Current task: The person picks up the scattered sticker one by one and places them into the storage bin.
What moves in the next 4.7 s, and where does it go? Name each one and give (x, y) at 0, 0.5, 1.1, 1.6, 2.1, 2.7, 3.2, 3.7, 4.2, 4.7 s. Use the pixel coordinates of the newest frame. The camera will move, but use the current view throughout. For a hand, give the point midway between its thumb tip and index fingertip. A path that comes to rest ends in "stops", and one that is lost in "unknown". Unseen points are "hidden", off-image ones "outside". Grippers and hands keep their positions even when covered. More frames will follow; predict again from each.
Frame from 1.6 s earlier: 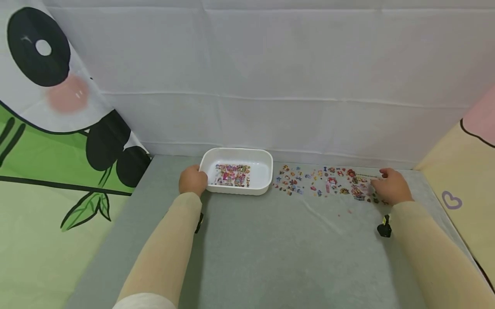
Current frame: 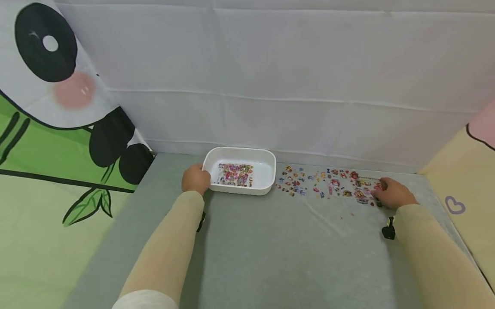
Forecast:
clear sticker sheet with gold edge: (370, 191) (372, 191) (372, 192) (372, 190) (375, 188) (378, 185) (385, 177) (364, 174) (349, 174) (336, 175)
right hand: (369, 185) (374, 184) (374, 192) (370, 185) (379, 180) (385, 180) (393, 168) (372, 166) (357, 169) (346, 172)

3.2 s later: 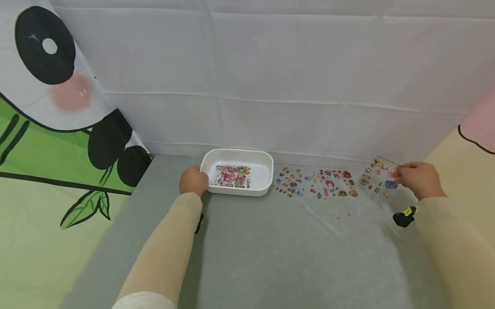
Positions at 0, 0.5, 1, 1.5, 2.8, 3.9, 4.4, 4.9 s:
clear sticker sheet with gold edge: (381, 178) (360, 174) (344, 175) (332, 175) (282, 171) (256, 165) (249, 172) (242, 174)
right hand: (388, 169) (367, 167) (352, 169) (342, 172) (290, 171) (261, 164) (253, 168) (258, 168)

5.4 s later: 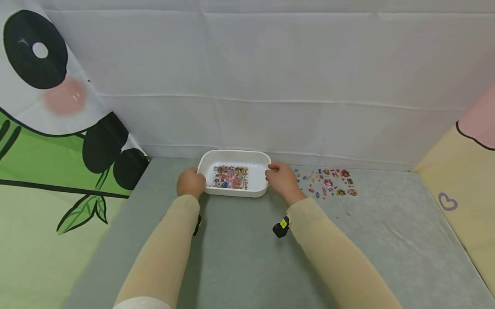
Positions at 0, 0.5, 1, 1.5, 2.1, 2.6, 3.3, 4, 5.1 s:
clear sheet of small colorful stickers: (298, 178) (298, 178) (298, 178) (298, 178) (298, 178) (298, 178) (290, 188) stops
right hand: (261, 169) (271, 175) (292, 177) (299, 176) (296, 179) (295, 180) (295, 179) (296, 182) (298, 171)

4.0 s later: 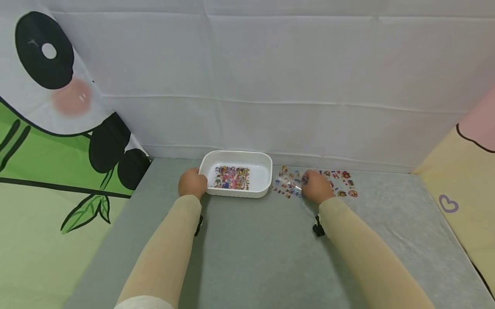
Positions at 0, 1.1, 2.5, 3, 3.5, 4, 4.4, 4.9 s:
clear sheet of small colorful stickers: (290, 182) (292, 181) (292, 167) (278, 171) (266, 172) (259, 171) (258, 171) (251, 174)
right hand: (297, 183) (299, 172) (300, 160) (285, 164) (273, 165) (266, 164) (264, 164) (257, 162)

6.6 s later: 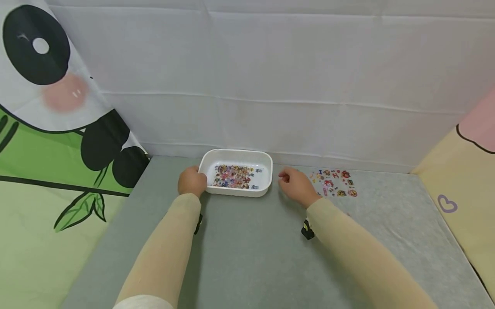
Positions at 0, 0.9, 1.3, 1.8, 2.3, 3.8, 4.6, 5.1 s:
clear sheet of red and pink stickers: (338, 183) (338, 183) (338, 183) (338, 183) (336, 184) (336, 185) (330, 188) (328, 190)
right hand: (273, 178) (325, 174) (334, 175) (337, 175) (335, 178) (338, 180) (336, 181) (334, 179)

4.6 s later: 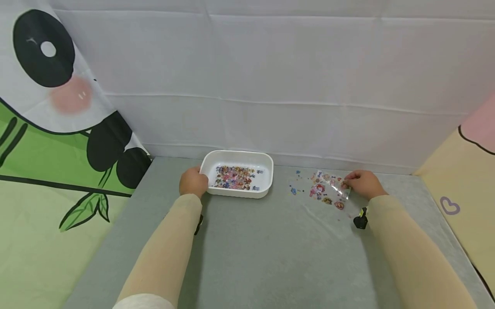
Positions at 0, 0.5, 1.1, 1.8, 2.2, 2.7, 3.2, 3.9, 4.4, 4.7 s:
clear sheet of red and pink stickers: (331, 189) (329, 191) (319, 184) (311, 179) (299, 175) (283, 169) (268, 167) (254, 168) (249, 172) (239, 176)
right hand: (337, 182) (335, 180) (329, 176) (321, 172) (310, 168) (296, 168) (282, 169) (262, 170) (256, 173) (262, 177)

